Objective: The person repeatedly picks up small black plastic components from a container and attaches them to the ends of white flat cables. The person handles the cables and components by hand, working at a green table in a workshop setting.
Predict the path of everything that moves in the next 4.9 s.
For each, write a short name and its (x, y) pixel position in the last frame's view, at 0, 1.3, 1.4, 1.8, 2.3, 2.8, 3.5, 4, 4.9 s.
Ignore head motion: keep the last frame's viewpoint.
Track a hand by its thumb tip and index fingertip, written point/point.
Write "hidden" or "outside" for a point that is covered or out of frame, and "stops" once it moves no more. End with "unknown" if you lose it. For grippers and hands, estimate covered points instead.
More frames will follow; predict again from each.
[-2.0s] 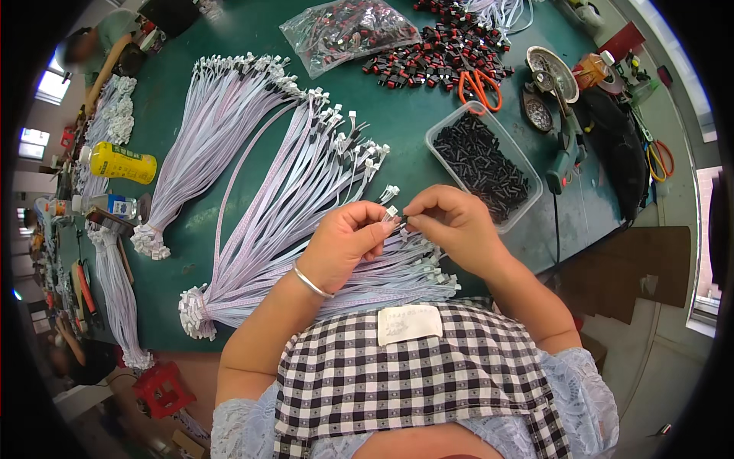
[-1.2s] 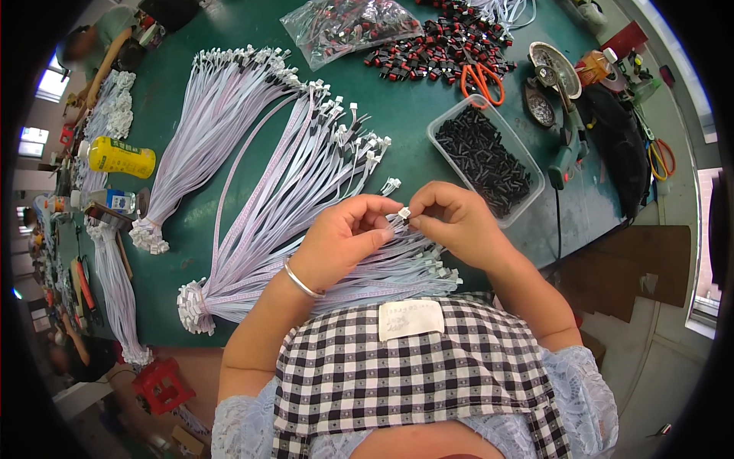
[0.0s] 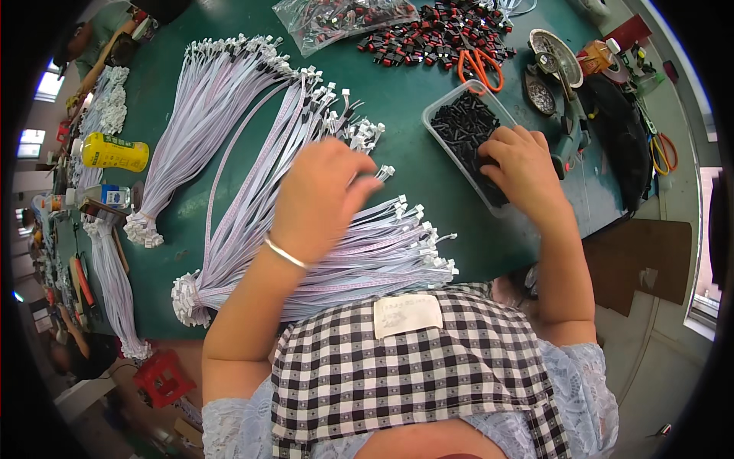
left hand: (368, 184)/(364, 168) (390, 215)/(387, 208) (389, 218)/(387, 209) (391, 222)/(386, 216) (390, 219)/(385, 214) (391, 220)/(389, 213) (391, 220)/(389, 211) (379, 235)/(389, 207) (341, 165)/(335, 153)
right hand: (490, 166)/(489, 157) (442, 322)/(425, 313) (432, 262)/(422, 247) (417, 203)/(413, 194) (413, 213)/(411, 200) (414, 212)/(410, 202) (413, 209)/(410, 203) (415, 218)/(409, 201) (496, 160)/(493, 145)

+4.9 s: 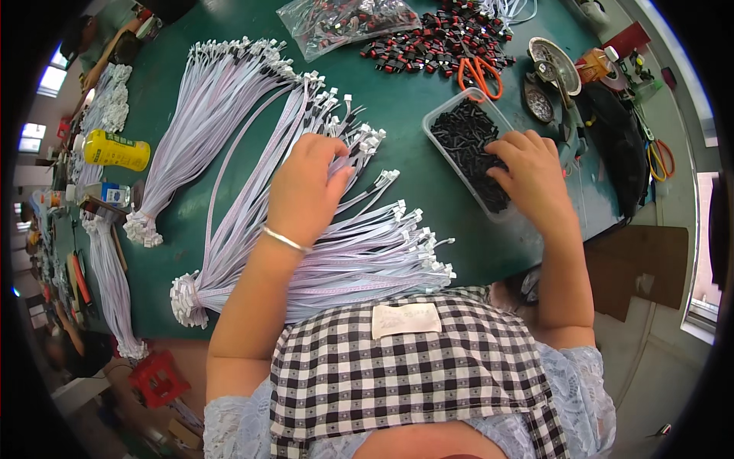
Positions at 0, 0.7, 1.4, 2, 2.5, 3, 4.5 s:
left hand: (345, 168)/(340, 156) (391, 211)/(395, 202) (391, 213)/(389, 214) (394, 216)/(396, 213) (393, 214)/(393, 212) (393, 216)/(393, 214) (399, 220)/(400, 216)
right hand: (497, 168)/(494, 153) (493, 164)/(491, 163) (489, 169)/(493, 163) (480, 165)/(478, 152) (484, 162)/(491, 160) (471, 250)/(470, 243) (421, 210)/(418, 204)

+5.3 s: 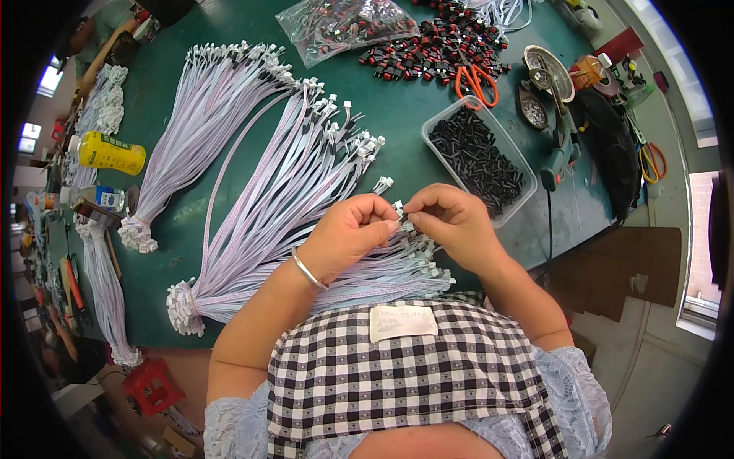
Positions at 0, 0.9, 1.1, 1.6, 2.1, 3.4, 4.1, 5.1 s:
white flat cable with connector: (398, 208) (396, 208) (397, 208) (398, 233) hidden hidden hidden hidden
white flat cable with connector: hidden hidden hidden hidden hidden (389, 207) (373, 214) (376, 215)
small black plastic sleeve: (405, 215) (406, 223) (406, 226) (400, 233) hidden hidden hidden hidden
small black plastic sleeve: hidden hidden hidden hidden hidden hidden (397, 213) (418, 193)
left hand: (396, 226)/(397, 222) (394, 245)/(396, 228) (388, 246)/(393, 221) (387, 238)/(386, 226) (355, 211)/(355, 197) (373, 230)/(377, 214) (377, 227)/(379, 220) (375, 228)/(378, 229)
right hand: (414, 217)/(408, 210) (417, 222)/(410, 216) (415, 226)/(408, 220) (410, 232)/(404, 222) (485, 186)/(485, 165) (460, 316)/(443, 311) (405, 218)/(402, 213) (425, 195)/(418, 185)

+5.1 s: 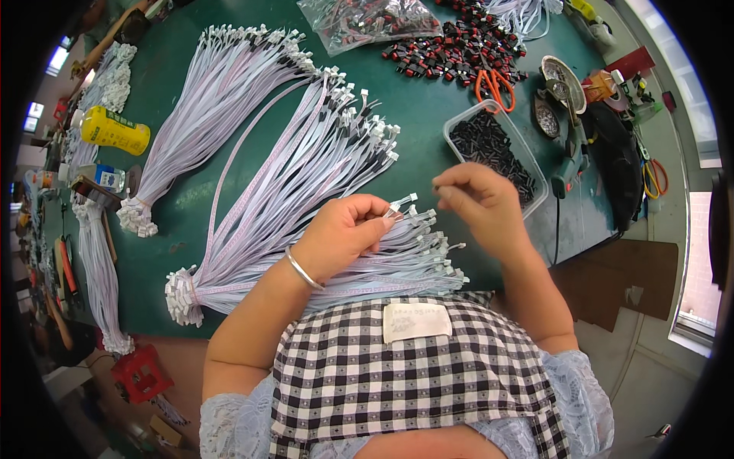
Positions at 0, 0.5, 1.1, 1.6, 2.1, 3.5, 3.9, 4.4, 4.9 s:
white flat cable with connector: (392, 209) (387, 204) (388, 204) (391, 207) (392, 209) (399, 193) hidden hidden hidden
small black plastic sleeve: (436, 189) (407, 213) (405, 213) (403, 213) (404, 213) (384, 203) hidden hidden hidden
left hand: (391, 222)/(393, 223) (390, 218)/(393, 213) (391, 218)/(393, 213) (392, 222)/(392, 219) (392, 224)/(392, 220) (370, 205)/(369, 195) (347, 171)/(342, 161) (391, 203)/(390, 194) (388, 211)/(392, 207)
right hand: (443, 192)/(436, 182) (414, 211)/(413, 206) (411, 216)/(412, 211) (410, 212)/(409, 209) (411, 215)/(410, 211) (394, 206)/(384, 193) (495, 178)/(493, 162) (494, 176)/(495, 171) (489, 184)/(486, 175)

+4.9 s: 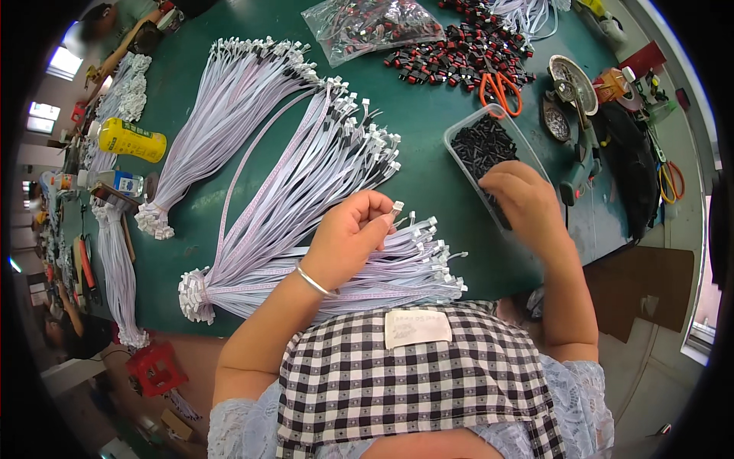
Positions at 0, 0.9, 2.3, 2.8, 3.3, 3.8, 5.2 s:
white flat cable with connector: (396, 208) (391, 214) (389, 210) (391, 211) (407, 212) (405, 204) (402, 189)
small black plastic sleeve: hidden (431, 217) (406, 217) (403, 219) (392, 224) (388, 217) hidden
left hand: (389, 218)/(394, 214) (393, 228)/(393, 218) (393, 224)/(395, 219) (395, 227)/(395, 220) (386, 234)/(383, 214) (384, 226)/(374, 212) (384, 231)/(387, 218)
right hand: (493, 190)/(489, 182) (438, 213)/(433, 209) (417, 219)/(412, 211) (415, 219)/(410, 211) (414, 219)/(409, 179) (400, 219)/(394, 174) (426, 253)/(420, 238)

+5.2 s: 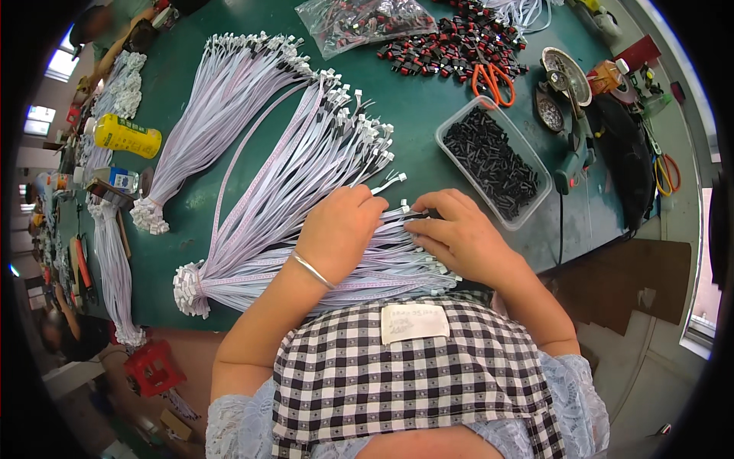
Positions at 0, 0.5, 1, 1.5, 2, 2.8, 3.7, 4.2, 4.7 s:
white flat cable with connector: hidden (391, 196) (387, 193) (380, 188) (378, 186) (380, 189) (381, 190) (381, 191) (395, 190)
small black plastic sleeve: hidden hidden hidden hidden hidden (423, 194) (396, 190) (390, 194) hidden
left hand: (377, 221)/(380, 208) (378, 207)/(383, 202) (382, 206)/(387, 201) (378, 205)/(383, 196) (378, 198)/(381, 196) (379, 202)/(382, 200) (380, 199)/(384, 200) (379, 201)/(384, 200) (365, 219)/(368, 189)
right hand: (420, 243)/(414, 228) (467, 189)/(464, 170) (497, 177)/(499, 169) (496, 170)/(497, 162) (493, 170)/(490, 156) (426, 193)/(426, 185) (400, 188)/(401, 185) (395, 194)/(396, 192) (390, 197)/(391, 194)

